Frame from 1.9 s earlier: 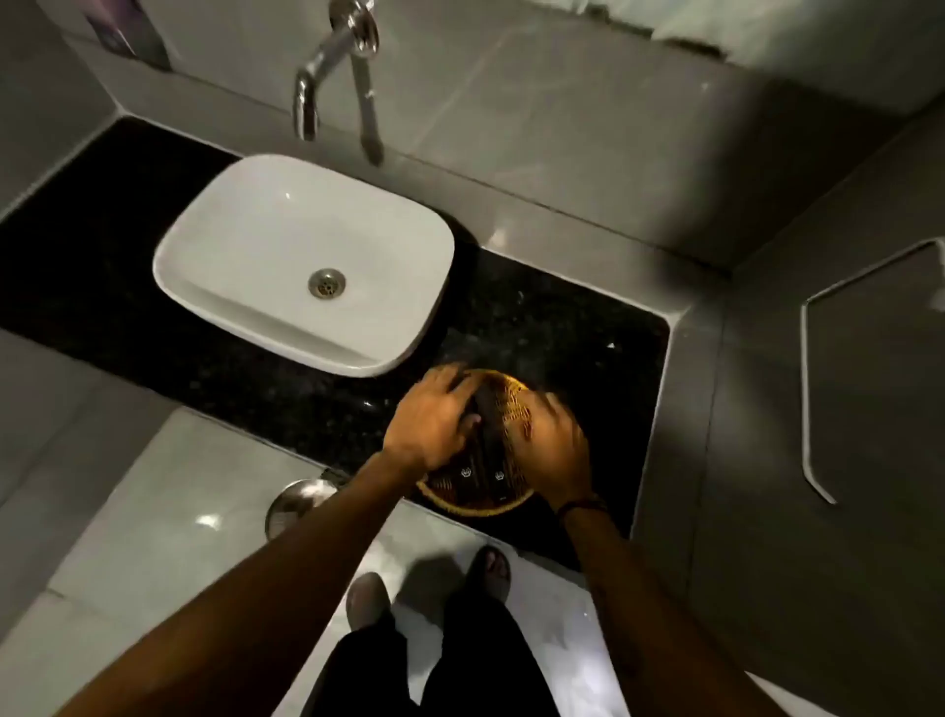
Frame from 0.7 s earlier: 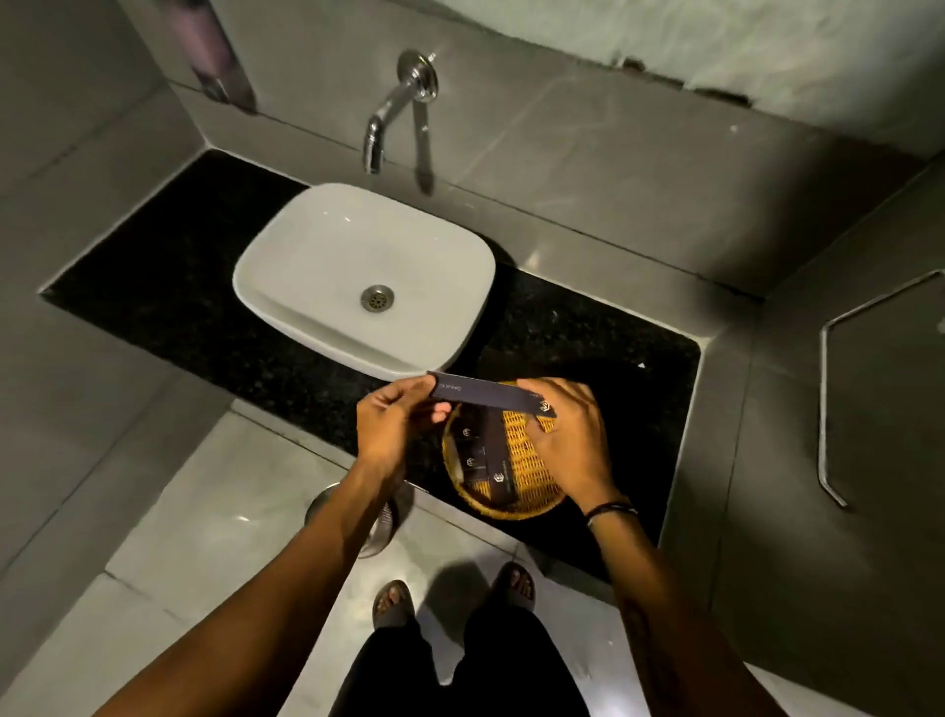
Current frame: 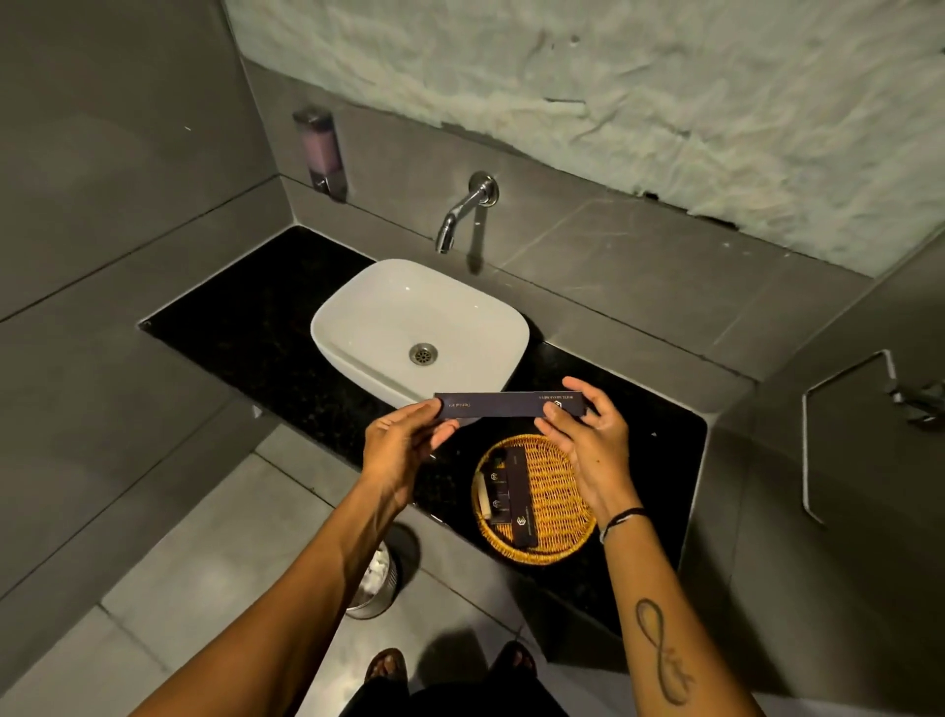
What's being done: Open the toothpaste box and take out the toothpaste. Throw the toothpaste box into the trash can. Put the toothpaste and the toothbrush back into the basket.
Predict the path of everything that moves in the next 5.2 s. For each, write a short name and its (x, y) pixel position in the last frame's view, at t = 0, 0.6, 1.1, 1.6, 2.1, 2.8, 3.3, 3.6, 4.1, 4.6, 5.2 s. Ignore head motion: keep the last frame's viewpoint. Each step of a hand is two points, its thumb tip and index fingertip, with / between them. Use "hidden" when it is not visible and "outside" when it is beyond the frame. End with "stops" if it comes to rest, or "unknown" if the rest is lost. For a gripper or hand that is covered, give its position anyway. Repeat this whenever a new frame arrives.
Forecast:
long dark toothpaste box: (509, 404) (524, 409) (546, 409) (540, 362) (520, 330) (532, 326) (489, 343) (355, 452) (344, 552) (338, 565) hidden
small red and blue toothpaste tube: hidden hidden hidden hidden (441, 403) (433, 426) (340, 460) (225, 556) (248, 623) (290, 626) (287, 551)
white toothbrush: hidden hidden hidden hidden hidden (448, 405) (368, 414) (248, 503) (262, 582) (304, 592) (325, 533)
left hand: (440, 410)/(445, 407) (446, 418)/(454, 400) (490, 399)/(499, 385) (435, 379)/(488, 375) (432, 369)/(469, 361) (444, 397)/(460, 397) (348, 446)/(349, 437) (228, 547)/(224, 537) (250, 616)/(250, 607) (295, 620)/(294, 615) (306, 552)/(308, 542)
right hand: (545, 408)/(563, 383) (563, 407)/(579, 407) (570, 427)/(560, 424) (582, 339)/(613, 304) (548, 299)/(588, 249) (567, 300)/(600, 258) (522, 331)/(554, 316) (389, 439)/(401, 429) (358, 548)/(360, 540) (357, 558)/(364, 555) (323, 534)/(315, 532)

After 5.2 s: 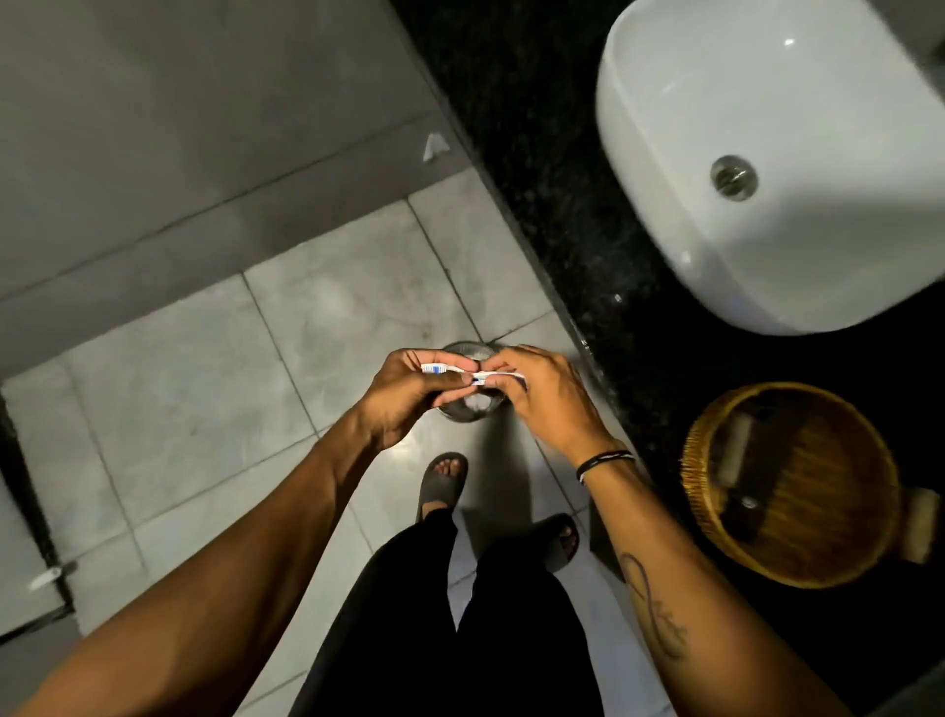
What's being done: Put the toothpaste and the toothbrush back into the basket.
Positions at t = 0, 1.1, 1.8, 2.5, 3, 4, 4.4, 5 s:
small red and blue toothpaste tube: (444, 370) (918, 468) (885, 483) (847, 484) (805, 489) (798, 462) (792, 463) (834, 476)
white toothbrush: (498, 375) outside (921, 499) (895, 473) (856, 460) (865, 453) (867, 459) (898, 481)
left hand: (467, 385)/(471, 371) (892, 458)/(934, 502) (871, 487)/(889, 471) (851, 480)/(841, 459) (805, 475)/(799, 462) (807, 456)/(805, 426) (797, 457)/(798, 431) (838, 464)/(834, 443)
right hand: (498, 377)/(488, 368) outside (904, 509)/(897, 503) (882, 481)/(863, 493) (854, 462)/(838, 465) (860, 453)/(828, 470) (847, 453)/(847, 463) (908, 525)/outside

